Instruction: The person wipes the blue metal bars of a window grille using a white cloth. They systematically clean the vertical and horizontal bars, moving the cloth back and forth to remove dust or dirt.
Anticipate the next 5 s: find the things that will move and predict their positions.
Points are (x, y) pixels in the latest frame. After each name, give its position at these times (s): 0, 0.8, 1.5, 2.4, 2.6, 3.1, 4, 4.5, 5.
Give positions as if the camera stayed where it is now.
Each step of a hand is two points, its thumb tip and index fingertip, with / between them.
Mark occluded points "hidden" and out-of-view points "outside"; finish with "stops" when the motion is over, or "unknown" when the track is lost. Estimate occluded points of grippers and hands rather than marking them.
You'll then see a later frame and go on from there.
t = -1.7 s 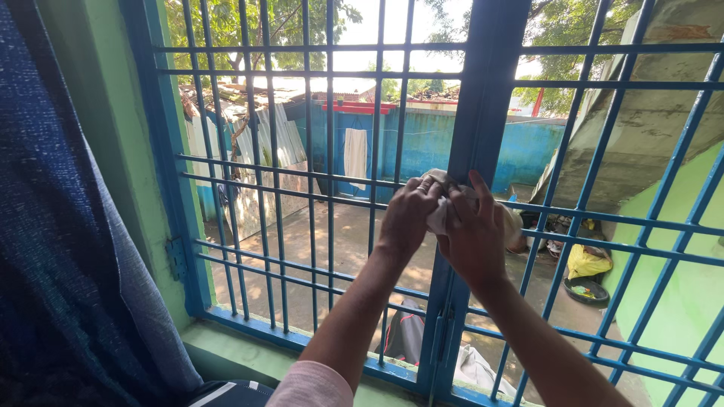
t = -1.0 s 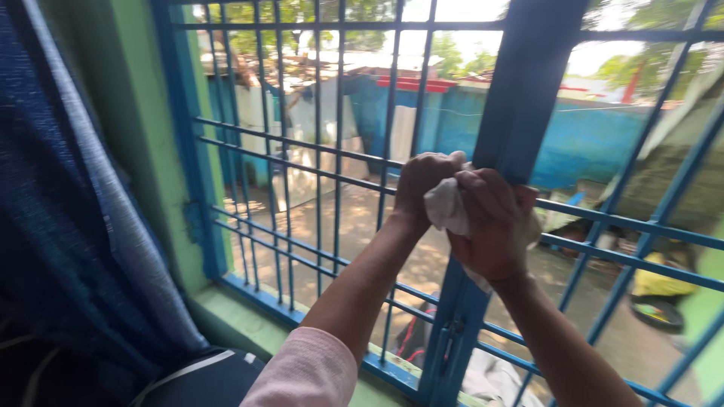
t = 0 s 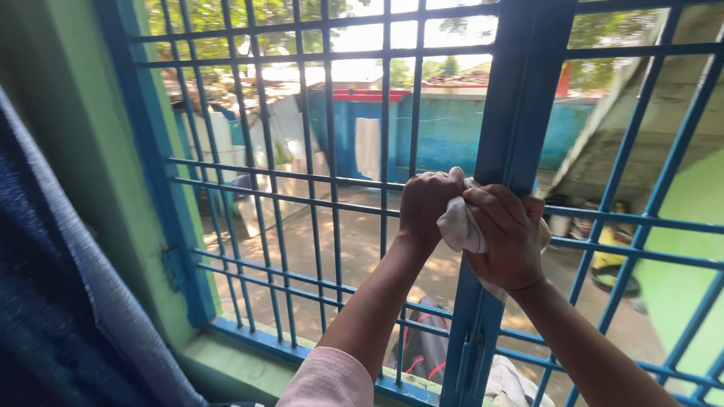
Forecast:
white cleaning cloth: (473, 224) (474, 247) (470, 273) (478, 258) (472, 273) (480, 266) (470, 283) (477, 320) (472, 340)
left hand: (461, 186)/(452, 187) (480, 215)/(466, 181) (466, 240)/(468, 207) (469, 230)/(465, 212) (462, 242)/(462, 205) (464, 228)/(460, 205) (444, 274)/(469, 221) (424, 316)/(438, 291) (437, 336)/(439, 294)
right hand: (457, 237)/(462, 208) (464, 245)/(472, 224) (447, 256)/(467, 241) (454, 250)/(467, 231) (449, 278)/(466, 243) (459, 267)/(466, 241) (454, 293)/(462, 271) (444, 329)/(442, 296) (443, 332)/(439, 310)

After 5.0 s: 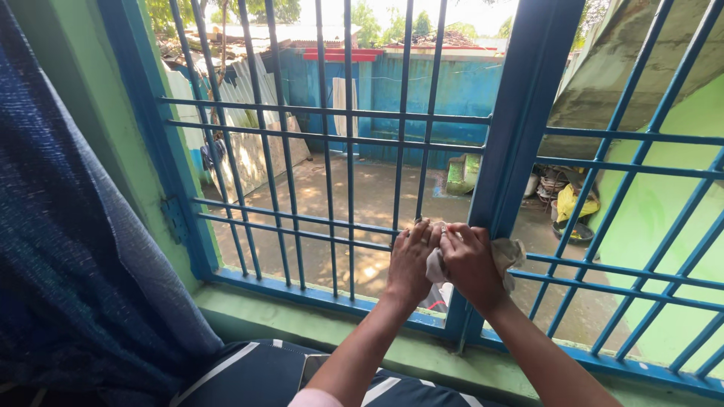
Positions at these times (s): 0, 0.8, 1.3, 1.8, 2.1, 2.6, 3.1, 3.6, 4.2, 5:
left hand: (436, 262)/(438, 224) (434, 252)/(439, 235) (430, 251)/(434, 240) (435, 252)/(437, 229) (431, 244)/(437, 232) (438, 242)/(435, 221) (435, 241)/(434, 225) (438, 258)/(439, 247) (430, 245)/(424, 238) (436, 253)/(428, 237)
right hand: (445, 253)/(442, 235) (438, 226)/(447, 236) (438, 235)/(442, 237) (436, 224)/(443, 229) (427, 230)/(443, 230) (444, 227)/(445, 229) (444, 233)/(448, 235) (436, 253)/(448, 238) (438, 237)/(445, 232) (438, 234)/(441, 227)

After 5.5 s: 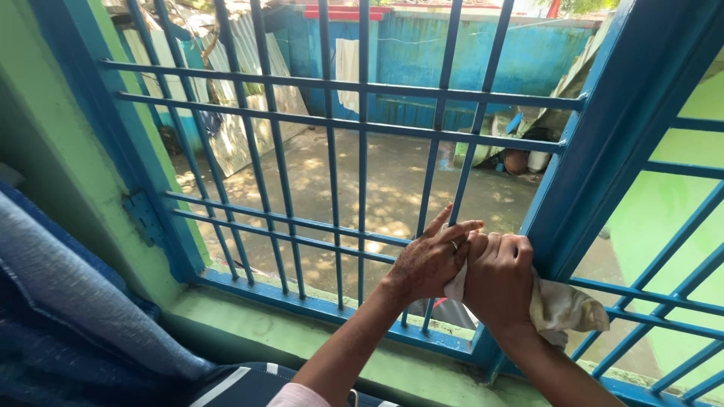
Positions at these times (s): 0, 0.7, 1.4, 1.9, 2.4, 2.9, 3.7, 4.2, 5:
white cleaning cloth: (537, 303) (544, 299) (505, 275) (504, 275) (512, 297) (497, 283) (495, 286) (500, 286) (475, 307)
left hand: (465, 258)/(474, 239) (472, 263)/(503, 235) (428, 185)/(420, 179) (434, 185)/(441, 228) (437, 186)/(438, 237) (437, 189)/(436, 235) (447, 191)/(434, 237) (460, 210)/(450, 245) (456, 224)/(452, 244)
right hand: (470, 247)/(486, 245) (454, 268)/(465, 258) (446, 265)/(453, 252) (444, 256)/(458, 250) (423, 258)/(459, 254) (454, 276)/(460, 270) (449, 265)/(454, 255) (448, 266)/(447, 255) (439, 253)/(463, 247)

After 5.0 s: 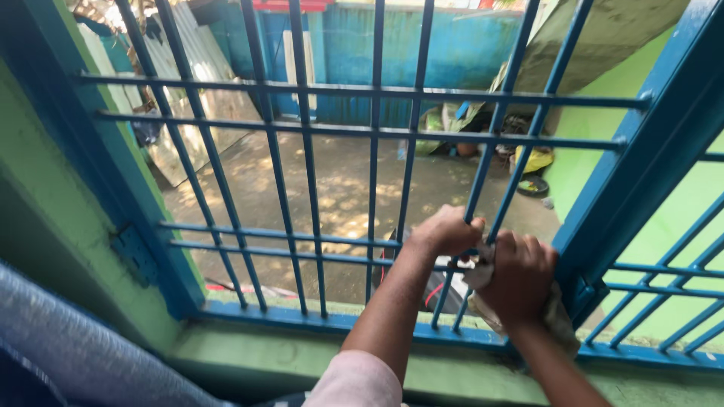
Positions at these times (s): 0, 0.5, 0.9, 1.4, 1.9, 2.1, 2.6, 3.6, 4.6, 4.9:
white cleaning cloth: (520, 300) (539, 295) (525, 298) (556, 262) (489, 209) (490, 212) (493, 231) (488, 241) (499, 221) (499, 224)
left hand: (481, 219)/(475, 238) (472, 209)/(452, 221) (481, 202)/(451, 226) (486, 192)/(463, 228) (457, 191)/(447, 174) (457, 193)/(442, 175) (459, 186)/(458, 214) (459, 190)/(456, 206) (463, 194)/(454, 185) (461, 188)/(438, 161)
right hand: (473, 251)/(498, 242) (478, 260)/(485, 257) (474, 264)/(486, 246) (557, 198)/(555, 183) (506, 144)/(512, 139) (509, 147)/(504, 141) (501, 189)/(497, 186) (499, 197)/(494, 191) (521, 171)/(498, 174) (506, 198)/(494, 194)

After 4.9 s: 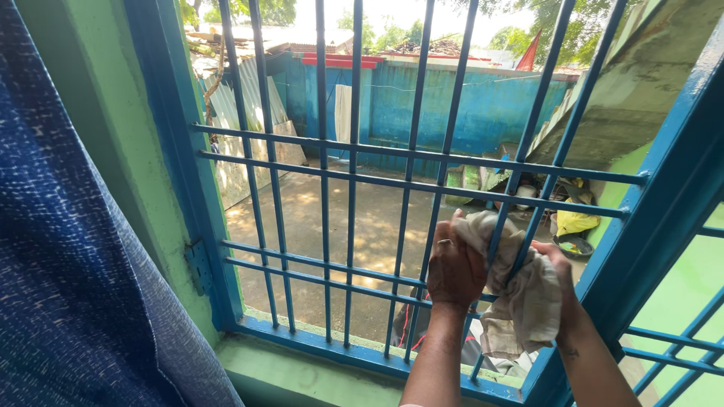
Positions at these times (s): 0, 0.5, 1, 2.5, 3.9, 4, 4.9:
white cleaning cloth: (517, 277) (524, 272) (508, 294) (512, 280) stops
left hand: (479, 238)/(460, 213) (478, 240)/(473, 229) (481, 241)/(473, 245) (480, 255)/(475, 257) (478, 247)/(476, 264) (479, 246)/(477, 265) (479, 231)/(476, 265)
right hand: (524, 253)/(514, 249) (569, 211)/(539, 213) (530, 249)/(507, 255) (545, 233)/(518, 241) (541, 213)/(527, 216) (539, 212)/(512, 221) (547, 209)/(531, 212)

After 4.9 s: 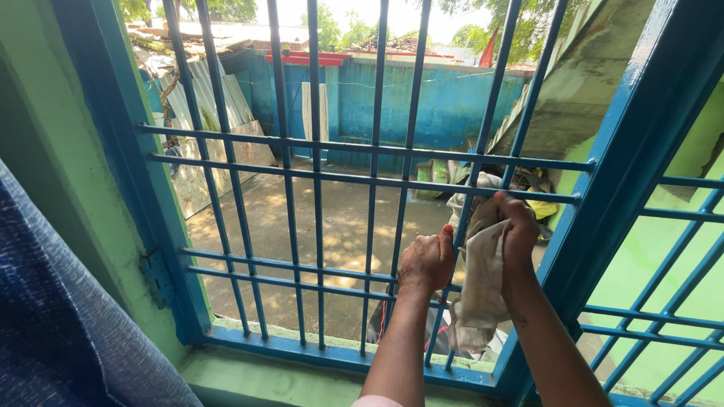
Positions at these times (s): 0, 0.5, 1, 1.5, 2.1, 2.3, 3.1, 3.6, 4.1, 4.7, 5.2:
white cleaning cloth: (481, 266) (477, 269) (478, 295) (481, 296) (478, 286) (477, 276) (481, 312) (486, 298) (495, 302) (490, 307) (470, 302)
left hand: (447, 225)/(446, 259) (451, 224)/(450, 249) (450, 226)/(451, 240) (456, 248)/(443, 255) (458, 242)/(445, 255) (456, 241)/(445, 256) (445, 256)/(437, 255) (459, 269)/(459, 259) (448, 270)/(445, 266) (445, 276)/(443, 275) (438, 274)/(438, 274)
right hand: (510, 201)/(495, 204) (480, 209)/(479, 200) (465, 251)/(466, 247) (491, 276)/(491, 247) (482, 265)/(486, 249) (463, 279)/(467, 253) (453, 289)/(452, 278) (462, 314)/(456, 280) (461, 312)/(460, 271) (459, 312)/(461, 275) (497, 284)/(484, 264)

